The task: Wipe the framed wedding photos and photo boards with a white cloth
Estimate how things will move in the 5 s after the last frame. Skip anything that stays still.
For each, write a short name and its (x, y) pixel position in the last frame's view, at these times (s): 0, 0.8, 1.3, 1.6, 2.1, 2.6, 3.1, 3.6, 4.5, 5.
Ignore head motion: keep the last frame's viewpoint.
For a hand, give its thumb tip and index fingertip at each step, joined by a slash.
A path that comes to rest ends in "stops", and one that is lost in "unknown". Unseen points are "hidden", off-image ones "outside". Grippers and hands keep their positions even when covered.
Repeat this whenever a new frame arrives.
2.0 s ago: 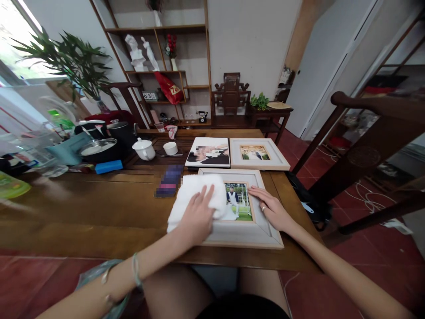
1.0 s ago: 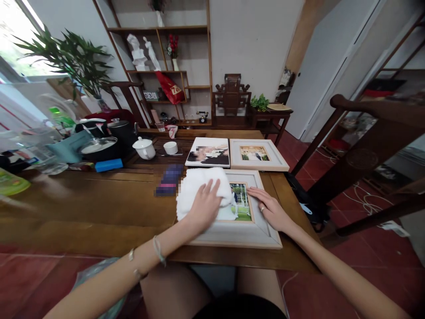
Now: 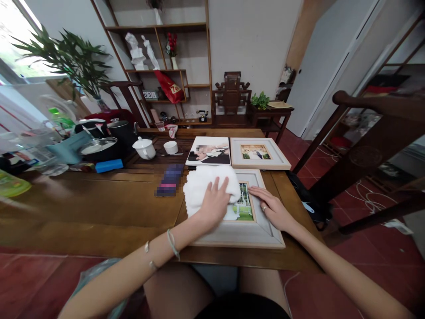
white cloth: (211, 189) (241, 234) (249, 244) (223, 212) (197, 210) (196, 201) (210, 251) (201, 182) (213, 182) (215, 219)
left hand: (224, 201)/(228, 197) (266, 264)/(264, 249) (277, 279)/(272, 264) (211, 215)/(221, 222) (201, 236)/(206, 240) (204, 219)/(208, 221) (227, 298)/(229, 281) (214, 191)/(217, 188) (226, 194)/(230, 193) (219, 224)/(223, 230)

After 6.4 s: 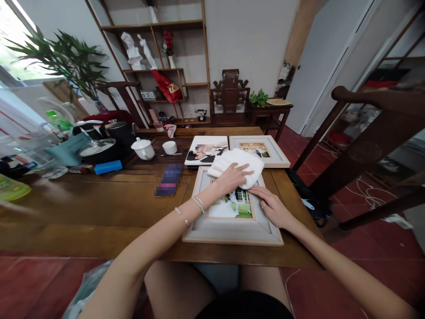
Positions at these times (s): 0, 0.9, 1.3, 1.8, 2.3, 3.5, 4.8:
white cloth: (237, 167) (190, 233) (191, 183) (192, 206) (200, 186) (211, 175) (244, 236)
left hand: (238, 180)/(242, 185) (200, 260)/(209, 255) (198, 196)/(204, 195) (202, 229)/(208, 226) (206, 202)/(211, 201) (220, 190)/(223, 189) (275, 268)/(269, 251)

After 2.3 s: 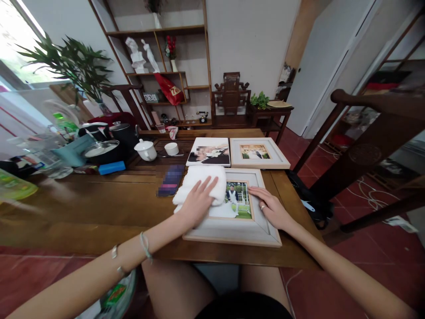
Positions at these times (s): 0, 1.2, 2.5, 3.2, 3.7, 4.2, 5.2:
white cloth: (201, 186) (212, 176) (244, 235) (222, 198) (238, 171) (238, 173) (196, 199)
left hand: (206, 202)/(211, 201) (220, 191)/(223, 190) (273, 267)/(268, 251) (238, 219)/(238, 215) (232, 185)/(242, 184) (243, 188)/(247, 190) (204, 218)/(210, 218)

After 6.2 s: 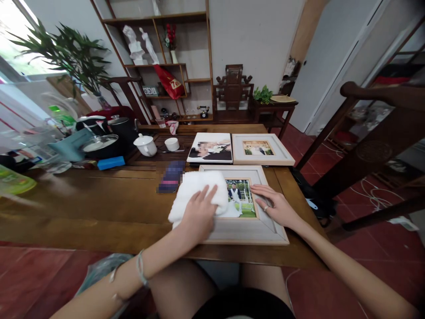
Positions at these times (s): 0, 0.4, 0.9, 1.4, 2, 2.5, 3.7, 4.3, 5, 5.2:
white cloth: (199, 196) (201, 191) (204, 203) (210, 193) (217, 195) (226, 212) (240, 229) (193, 171) (195, 216) (196, 186)
left hand: (208, 214)/(214, 210) (213, 212)/(216, 205) (219, 221)/(220, 215) (223, 212)/(226, 207) (230, 215)/(233, 209) (246, 234)/(246, 224) (269, 256)/(263, 244) (198, 185)/(207, 186) (209, 236)/(212, 231) (209, 201)/(211, 198)

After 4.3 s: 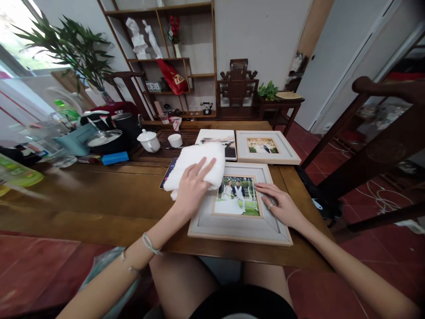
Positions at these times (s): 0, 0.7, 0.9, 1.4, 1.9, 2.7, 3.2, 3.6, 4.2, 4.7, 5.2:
white cloth: (197, 167) (198, 213) (199, 183) (200, 214) (202, 172) (243, 168) (196, 178) (187, 203) (200, 170) (192, 228) (199, 172)
left hand: (202, 182)/(211, 183) (212, 233)/(216, 229) (212, 198)/(214, 195) (213, 233)/(217, 231) (211, 184)/(214, 183) (247, 182)/(249, 184) (211, 184)/(212, 187) (196, 219)/(204, 219) (209, 180)/(212, 179) (201, 258)/(213, 251) (205, 182)/(211, 183)

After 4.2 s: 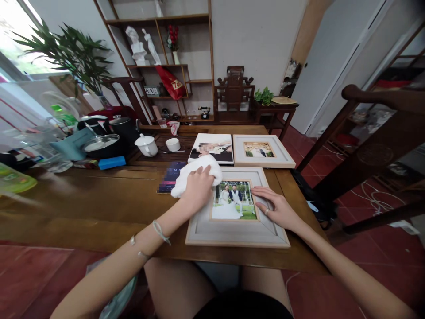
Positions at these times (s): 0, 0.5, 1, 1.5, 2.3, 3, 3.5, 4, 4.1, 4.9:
white cloth: (197, 175) (189, 233) (196, 176) (189, 238) (199, 206) (208, 182) (216, 215) (220, 186) (223, 197) (236, 218)
left hand: (206, 184)/(209, 183) (197, 263)/(210, 256) (202, 187)/(208, 187) (200, 278)/(212, 259) (217, 229)/(218, 223) (222, 195)/(223, 191) (230, 236)/(235, 231) (233, 203)/(237, 198) (241, 220)/(242, 213) (260, 239)/(254, 230)

